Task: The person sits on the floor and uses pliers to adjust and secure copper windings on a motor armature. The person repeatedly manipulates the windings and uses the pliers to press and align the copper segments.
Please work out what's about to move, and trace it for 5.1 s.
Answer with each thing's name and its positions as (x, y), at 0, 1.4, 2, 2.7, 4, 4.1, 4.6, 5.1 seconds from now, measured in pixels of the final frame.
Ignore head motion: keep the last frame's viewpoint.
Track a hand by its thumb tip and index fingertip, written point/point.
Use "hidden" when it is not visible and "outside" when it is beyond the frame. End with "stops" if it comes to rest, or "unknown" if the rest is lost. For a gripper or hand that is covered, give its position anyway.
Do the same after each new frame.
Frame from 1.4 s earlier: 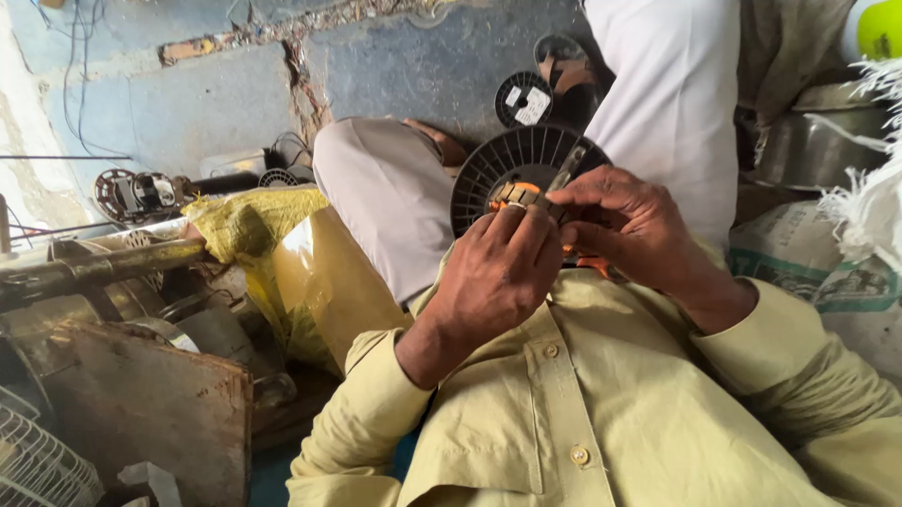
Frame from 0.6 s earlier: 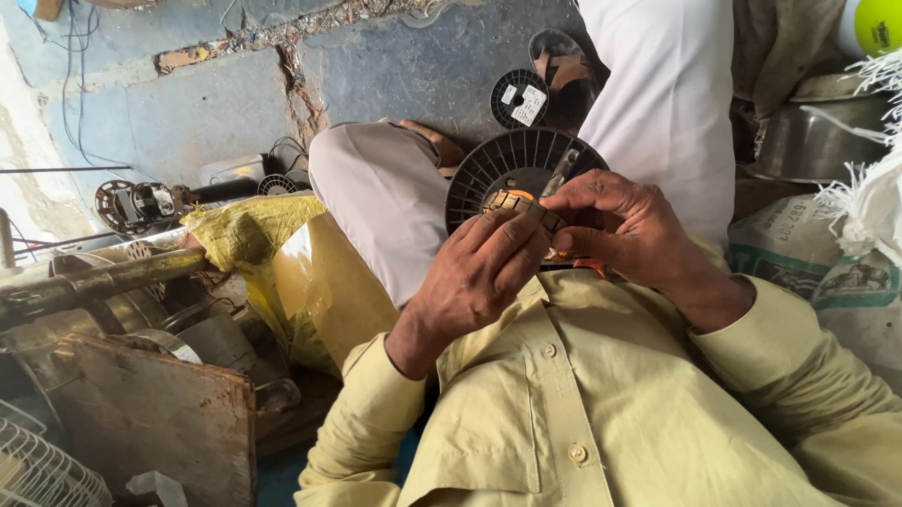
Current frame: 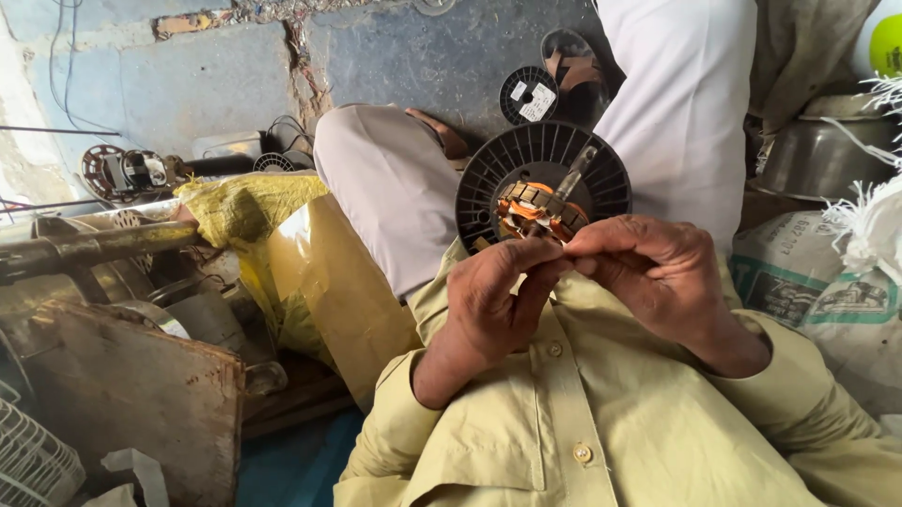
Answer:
left hand: (559, 262)/(550, 249) (563, 252)/(561, 236) (550, 256)/(560, 229) (577, 280)/(575, 256) (557, 246)/(566, 225) (556, 254)/(563, 234) (563, 249)/(570, 222) (561, 248)/(572, 217)
right hand: (581, 263)/(575, 245) (585, 250)/(585, 235) (582, 251)/(581, 231) (595, 255)/(593, 251) (577, 238)/(574, 197) (579, 237)/(574, 197) (576, 236)/(569, 202) (579, 239)/(572, 205)

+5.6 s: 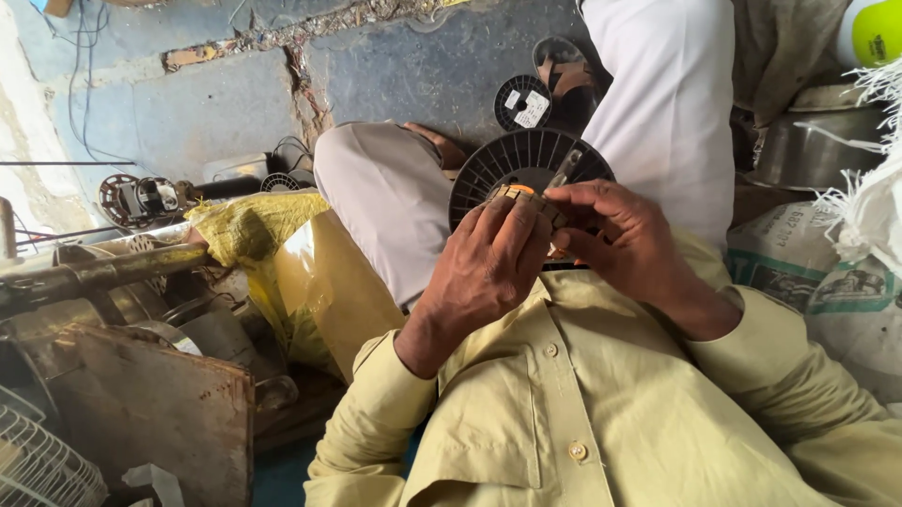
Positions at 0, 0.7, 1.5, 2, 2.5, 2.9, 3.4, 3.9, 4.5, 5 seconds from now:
motor armature with copper windings: (536, 206) (527, 224) (519, 218) (528, 212) (532, 209) (530, 207) (533, 209) (542, 235) (531, 212) (537, 223)
left hand: (537, 243)/(540, 216) (500, 223)/(501, 204) (500, 233)/(497, 223) (526, 252)/(528, 228) (530, 260)/(538, 226) (537, 256)/(544, 231) (543, 261)/(534, 246) (547, 226)/(534, 225) (517, 260)/(536, 225) (465, 259)/(463, 247)
right hand: (560, 239)/(552, 198) (543, 245)/(540, 193) (554, 248)/(554, 205) (556, 246)/(558, 203) (561, 248)/(564, 211) (561, 246)/(566, 207) (561, 253)/(565, 214) (556, 258)/(561, 213) (555, 249)/(559, 214) (591, 226)/(594, 213)

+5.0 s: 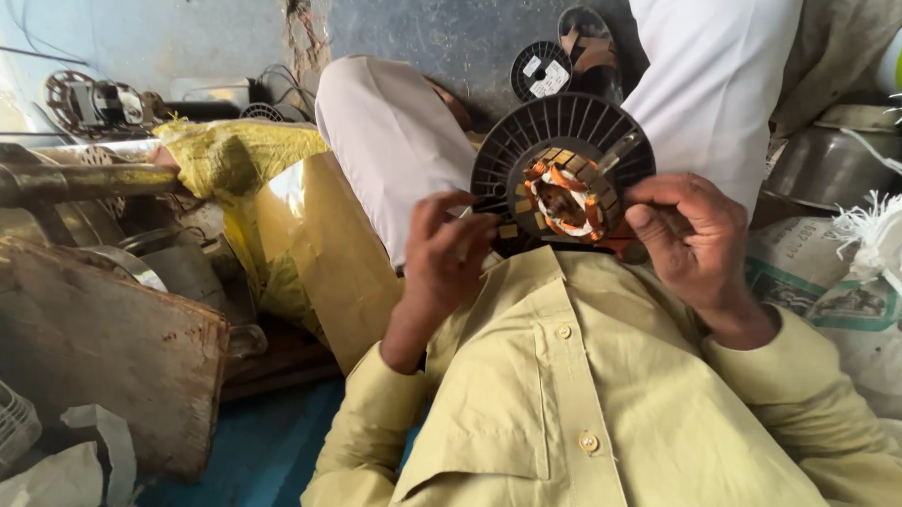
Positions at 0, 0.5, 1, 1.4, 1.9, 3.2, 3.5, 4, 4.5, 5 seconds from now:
motor armature with copper windings: (571, 193) (571, 193) (571, 193) (571, 193) (571, 193) (571, 193) (571, 193) (571, 193) (584, 184) (586, 179)
orange-handled pliers: (615, 246) (600, 263) (584, 280) (593, 276) (617, 280) hidden hidden hidden hidden hidden
left hand: (484, 224)/(486, 211) (502, 227)/(502, 214) (533, 226)/(521, 205) (539, 232)/(518, 202) (517, 229)/(511, 197) (600, 265)/(603, 250) (605, 260)/(607, 247) (586, 220)/(605, 203) (591, 204)/(612, 171) (592, 199)/(612, 174)
right hand: (629, 205)/(632, 193) (628, 262)/(608, 249) (592, 318)/(578, 249) (598, 301)/(577, 251) (633, 308)/(598, 263) (612, 268)/(613, 251) (617, 254)/(617, 249) (623, 226)/(619, 211) (614, 221)/(620, 172) (615, 222)/(623, 171)

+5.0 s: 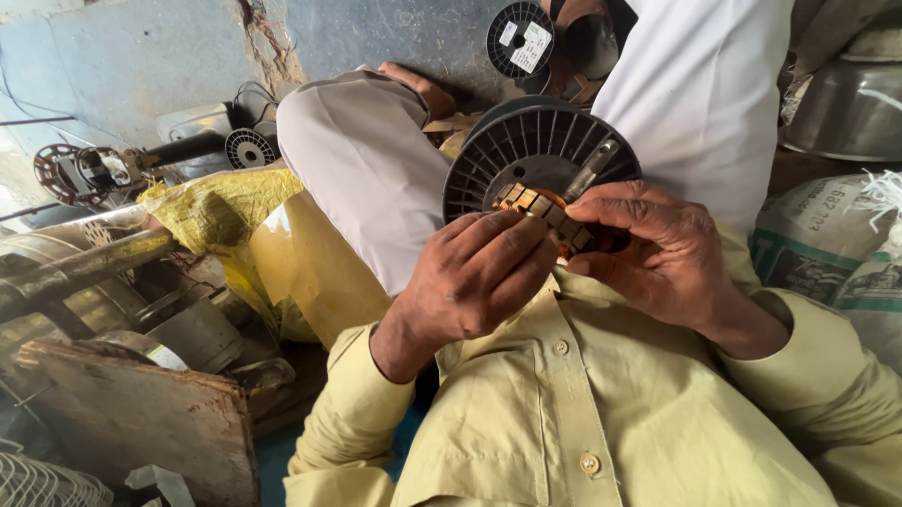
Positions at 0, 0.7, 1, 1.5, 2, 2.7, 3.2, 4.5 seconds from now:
motor armature with copper windings: (544, 217) (543, 218) (562, 241) (540, 240) (536, 243) (536, 243) (536, 243) (551, 224)
left hand: (540, 260)/(552, 239) (550, 273)/(552, 252) (535, 222)/(541, 208) (444, 261)/(435, 252) (496, 254)/(490, 247) (555, 327)/(555, 312) (551, 315)/(565, 294) (556, 276)/(565, 269)
right hand: (576, 266)/(576, 215) (573, 272)/(572, 220) (573, 281)/(573, 222) (557, 277)/(555, 216) (623, 297)/(611, 275) (585, 307)/(580, 285) (582, 293)/(584, 282) (586, 267)/(592, 230)

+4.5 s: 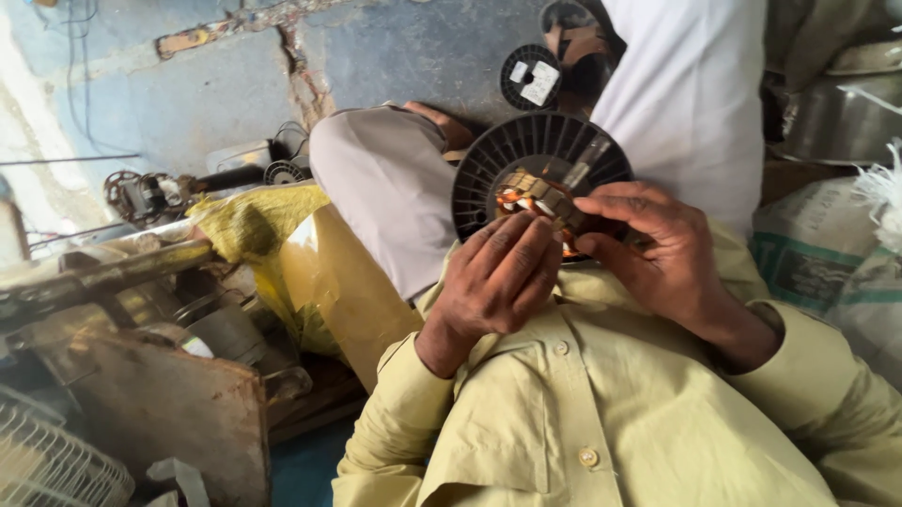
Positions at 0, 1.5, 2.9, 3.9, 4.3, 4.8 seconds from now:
left hand: (549, 247)/(556, 235) (547, 260)/(555, 242) (542, 262)/(554, 241) (549, 255)/(555, 238) (549, 258)/(560, 238) (552, 265)/(556, 243)

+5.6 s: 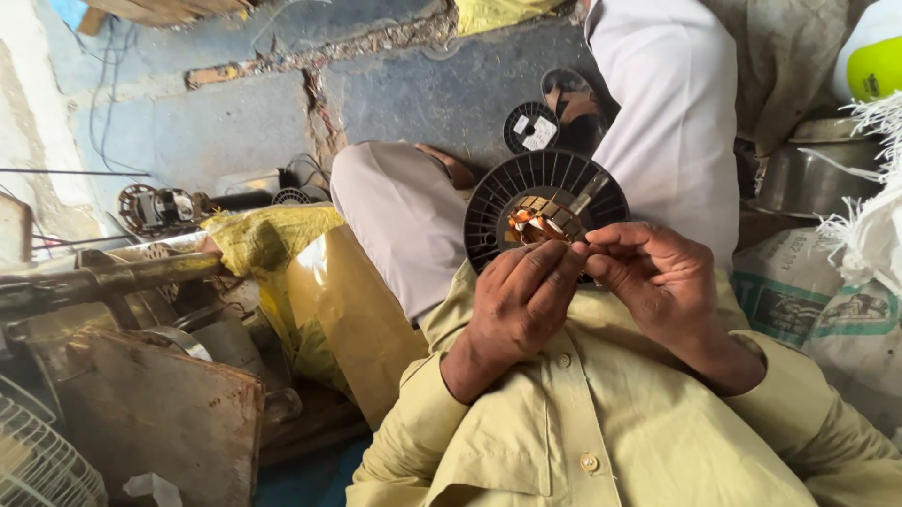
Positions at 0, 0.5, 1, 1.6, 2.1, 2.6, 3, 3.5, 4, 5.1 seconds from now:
motor armature with copper windings: (544, 223) (544, 223) (544, 223) (551, 220) (549, 218) (549, 220) (558, 247) (539, 218) (542, 221) (521, 224)
left hand: (572, 268)/(579, 245) (581, 267)/(578, 252) (576, 258)/(585, 252) (571, 252)/(583, 236) (575, 258)/(579, 239) (574, 267)/(572, 252) (546, 269)/(554, 253) (519, 252)/(523, 238) (546, 270)/(551, 250) (555, 261)/(539, 242)
right hand: (596, 261)/(595, 235) (593, 266)/(592, 252) (596, 256)/(592, 250) (584, 253)/(588, 221) (584, 250)/(584, 220) (587, 253)/(588, 224) (570, 256)/(564, 223) (566, 239)/(551, 201) (570, 244)/(567, 212) (584, 240)/(583, 252)

